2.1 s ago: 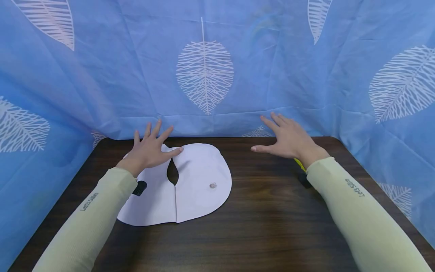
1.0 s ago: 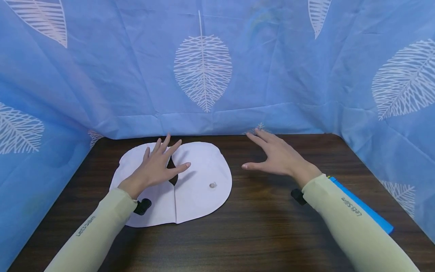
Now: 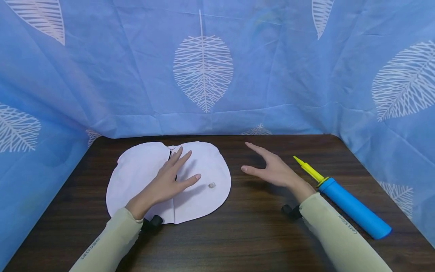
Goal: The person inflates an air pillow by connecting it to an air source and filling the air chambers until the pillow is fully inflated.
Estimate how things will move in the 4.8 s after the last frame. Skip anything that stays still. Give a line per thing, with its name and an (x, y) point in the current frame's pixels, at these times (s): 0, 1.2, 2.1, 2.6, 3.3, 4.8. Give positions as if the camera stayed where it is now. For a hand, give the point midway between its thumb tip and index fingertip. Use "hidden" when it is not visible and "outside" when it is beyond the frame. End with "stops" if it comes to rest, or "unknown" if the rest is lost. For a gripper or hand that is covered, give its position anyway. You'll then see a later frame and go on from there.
left hand: (200, 164) (195, 176) (211, 182) (212, 183) stops
right hand: (250, 157) (254, 169) (247, 169) (240, 169) (238, 172) (232, 175)

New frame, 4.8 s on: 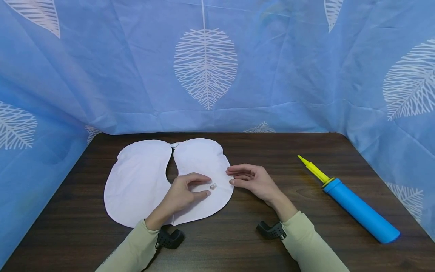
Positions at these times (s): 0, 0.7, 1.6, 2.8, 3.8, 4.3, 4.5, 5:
left hand: (215, 187) (216, 189) stops
right hand: (235, 176) (231, 178) (229, 179) (229, 180) (229, 181) (224, 182) (221, 182) (218, 183)

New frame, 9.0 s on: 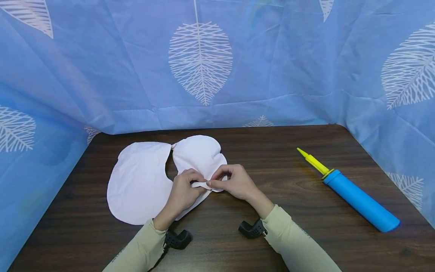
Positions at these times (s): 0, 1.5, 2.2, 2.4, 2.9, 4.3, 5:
right hand: (215, 182) (216, 178) (219, 177) (220, 178) (220, 179) (243, 174) (271, 178)

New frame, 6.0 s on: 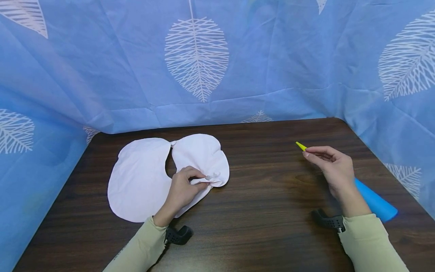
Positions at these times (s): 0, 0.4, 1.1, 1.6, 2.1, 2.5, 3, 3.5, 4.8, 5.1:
blue and yellow hand pump: (349, 184) (349, 184) (354, 179) (354, 181) (350, 180) (350, 180) (350, 181) (348, 180) (329, 178) (320, 177)
right hand: (313, 152) (334, 145) (339, 155) (337, 162) (334, 159) (334, 159) (334, 165) (331, 166) (308, 164) (301, 166)

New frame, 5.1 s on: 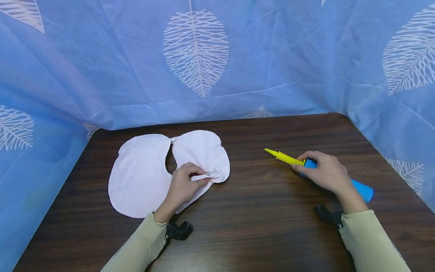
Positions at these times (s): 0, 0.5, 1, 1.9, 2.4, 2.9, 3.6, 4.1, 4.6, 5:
blue and yellow hand pump: (321, 173) (315, 173) (302, 175) (293, 177) (289, 179) (285, 180) (283, 180) (282, 180) (279, 180) (278, 180)
right hand: (302, 162) (295, 164) (285, 170) (275, 174) (270, 177) (266, 178) (264, 179) (262, 178) stops

